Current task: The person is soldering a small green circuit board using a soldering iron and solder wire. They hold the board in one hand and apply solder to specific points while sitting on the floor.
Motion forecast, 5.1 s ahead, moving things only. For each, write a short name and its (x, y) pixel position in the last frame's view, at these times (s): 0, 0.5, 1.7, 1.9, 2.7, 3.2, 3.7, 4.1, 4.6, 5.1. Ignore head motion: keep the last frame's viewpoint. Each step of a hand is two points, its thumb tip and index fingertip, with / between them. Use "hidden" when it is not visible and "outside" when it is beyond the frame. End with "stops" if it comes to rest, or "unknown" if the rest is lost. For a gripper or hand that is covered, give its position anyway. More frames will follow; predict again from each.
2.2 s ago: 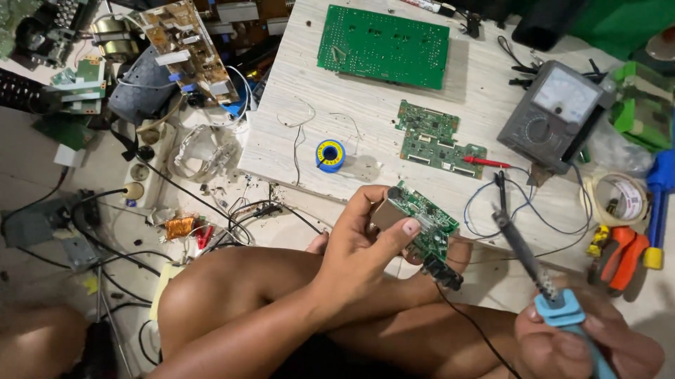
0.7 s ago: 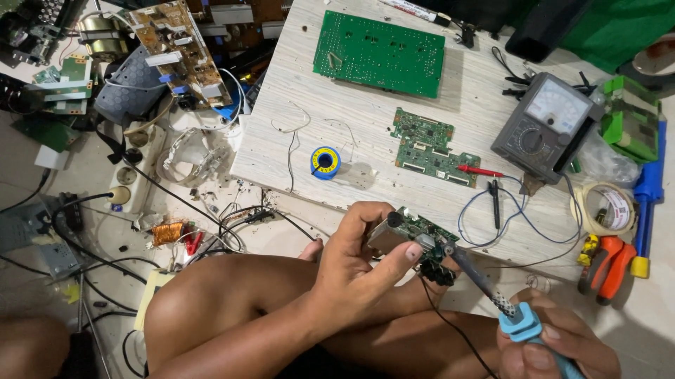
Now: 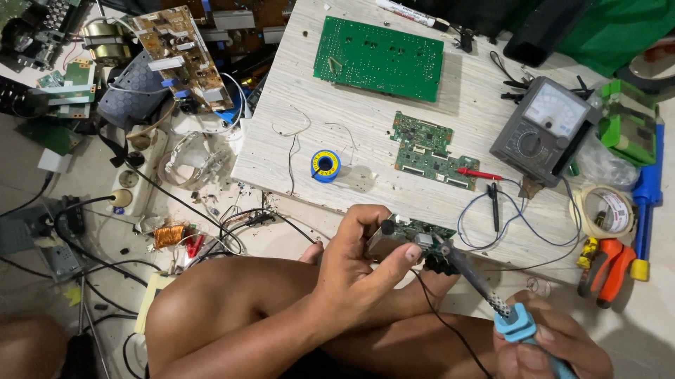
small green circuit board with ports: (421, 240) (421, 240) (419, 240) (421, 239) (416, 221) (401, 206) (391, 207) (388, 202) stops
light blue soldering iron: (513, 320) (511, 319) (509, 318) (510, 317) (546, 301) (523, 206) (533, 241) (539, 218) (547, 182) (557, 141)
blue and yellow solder wire spool: (325, 165) (325, 165) (325, 165) (325, 165) (325, 165) (325, 165) (325, 165) (326, 162) (329, 156) (326, 144)
left hand: (409, 250)/(390, 229) (411, 251)/(392, 230) (410, 251)/(390, 231) (410, 250)/(390, 232) (404, 223)/(388, 202) (392, 192)/(375, 168) (377, 206)/(368, 169) (325, 152)/(333, 141) (340, 170)/(332, 148) (329, 159)/(327, 139)
right hand: (519, 339)/(546, 330) (530, 340)/(543, 327) (528, 334)/(543, 326) (530, 340)/(541, 328) (560, 307)/(522, 311) (539, 214)/(540, 213) (555, 247)/(552, 243) (410, 22)/(410, 30) unknown

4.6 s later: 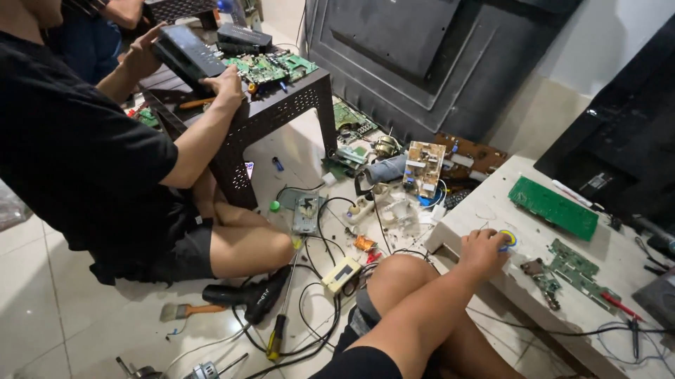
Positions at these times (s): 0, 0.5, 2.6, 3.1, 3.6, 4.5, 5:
light blue soldering iron: outside outside hidden hidden (564, 307) (625, 333) (618, 335)
blue and yellow solder wire spool: (506, 240) (507, 234) (552, 278) (523, 248) (533, 256) (538, 254) (534, 258)
left hand: (508, 253)/(510, 238) (503, 244)/(506, 232) (561, 285)/(555, 273) (530, 259)/(521, 242) (544, 267)/(530, 251) (536, 265)/(544, 245) (533, 268)/(539, 248)

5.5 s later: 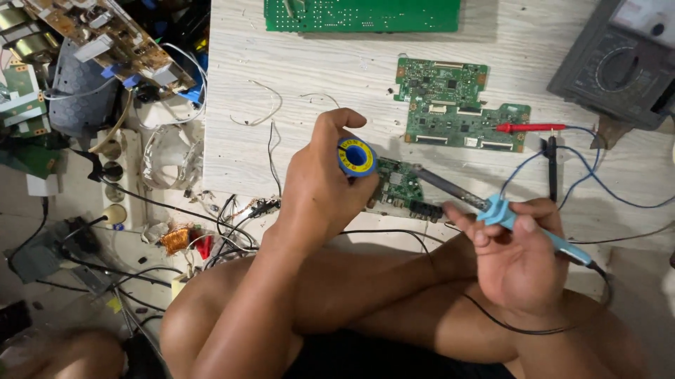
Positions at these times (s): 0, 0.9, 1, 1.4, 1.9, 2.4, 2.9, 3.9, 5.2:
light blue soldering iron: (496, 211) (505, 210) (498, 210) (490, 213) (483, 214) stops
blue and yellow solder wire spool: (356, 158) (370, 171) (372, 172) stops
left hand: (367, 176)/(356, 123) (378, 186)/(374, 136) (378, 187)/(375, 137) stops
right hand: (520, 222)/(519, 221) (522, 221)/(526, 216) (519, 219)/(522, 216) (508, 222)/(512, 217) (498, 223)/(504, 216) (495, 224)/(501, 215) (499, 223)/(505, 215) (495, 224)/(500, 216) (494, 227)/(501, 218)

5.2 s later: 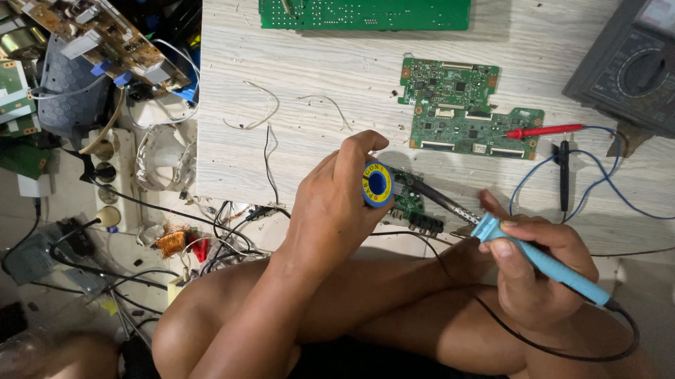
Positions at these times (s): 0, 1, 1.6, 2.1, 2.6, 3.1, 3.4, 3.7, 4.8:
light blue soldering iron: (487, 228) (489, 229) (489, 228) (490, 229) (488, 229) (489, 230) (490, 231) (488, 230) (532, 234)
blue and yellow solder wire spool: (377, 184) (379, 187) (380, 188) (381, 188) (383, 189) (382, 189) (382, 189) (382, 188) (301, 169)
left hand: (384, 198)/(378, 145) (385, 197)/(382, 148) (386, 198)/(381, 146) (386, 199)/(383, 147) (388, 202)/(384, 150) (387, 202)/(385, 148) (386, 200)/(384, 148) (386, 200)/(384, 148) (337, 168)/(291, 122)
right hand: (502, 241)/(510, 232) (505, 240)/(512, 234) (504, 242)/(510, 234) (507, 241)/(514, 234) (503, 242)/(510, 235) (505, 242)/(511, 236) (504, 243)/(513, 237) (503, 241)/(511, 236) (550, 250)/(554, 228)

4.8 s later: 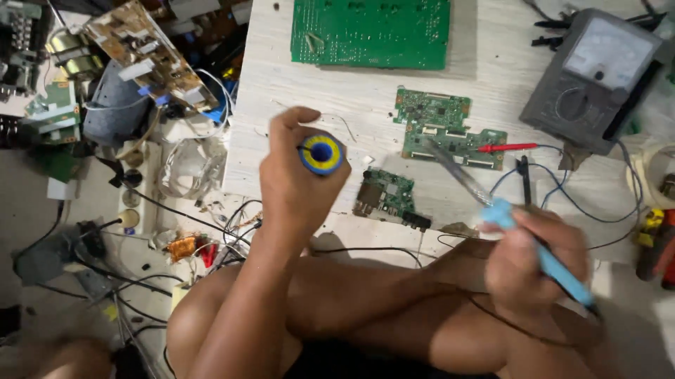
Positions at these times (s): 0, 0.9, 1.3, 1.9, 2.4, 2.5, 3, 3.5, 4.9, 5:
light blue soldering iron: (499, 214) (471, 216) (469, 215) (468, 214) (464, 216) (469, 216) (469, 215) (501, 209) (492, 211) (491, 209)
blue and yellow solder wire spool: (321, 154) (371, 177) (336, 146) (348, 149) (353, 153) (352, 153) (352, 153) (329, 137) stops
left hand: (348, 156)/(317, 115) (379, 188)/(373, 143) (354, 152)/(330, 122) (360, 174)/(338, 127) (361, 178)/(343, 129) (361, 177)/(342, 129) (362, 177)/(342, 130) (332, 154)/(324, 117) (365, 196)/(382, 136) (369, 199)/(408, 164)
right hand: (512, 224)/(516, 209) (484, 222)/(489, 217) (482, 221)/(484, 220) (481, 219)/(484, 219) (477, 223)/(480, 221) (480, 224)/(487, 220) (482, 224)/(487, 220) (518, 220)/(519, 205) (522, 216)/(503, 213) (517, 219)/(508, 208)

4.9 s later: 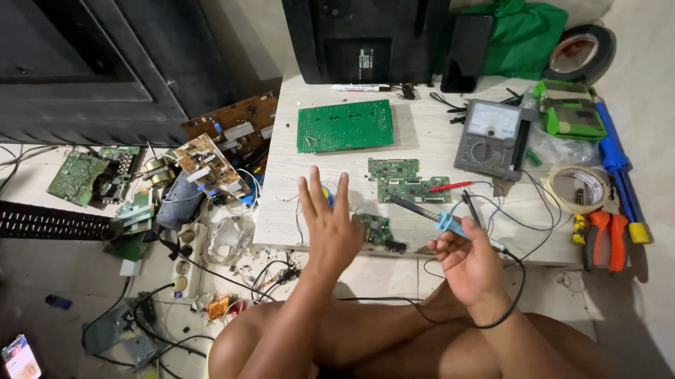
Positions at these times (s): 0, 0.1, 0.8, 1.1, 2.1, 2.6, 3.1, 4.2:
small green circuit board with ports: (377, 232) (377, 232) (377, 232) (377, 232) (398, 219) (400, 213) (402, 209) hidden
light blue soldering iron: (446, 222) (445, 221) (454, 214) (466, 205) (456, 214) (447, 209) (439, 206) (403, 189)
left hand: (352, 219)/(352, 176) (353, 218)/(367, 186) (343, 213)/(333, 180) (373, 248)/(372, 210) (390, 232)/(378, 192) unknown
right hand: (467, 221)/(453, 222) (464, 225)/(455, 218) (466, 222)/(468, 208) (481, 214)/(482, 208) (425, 248)/(449, 228) unknown

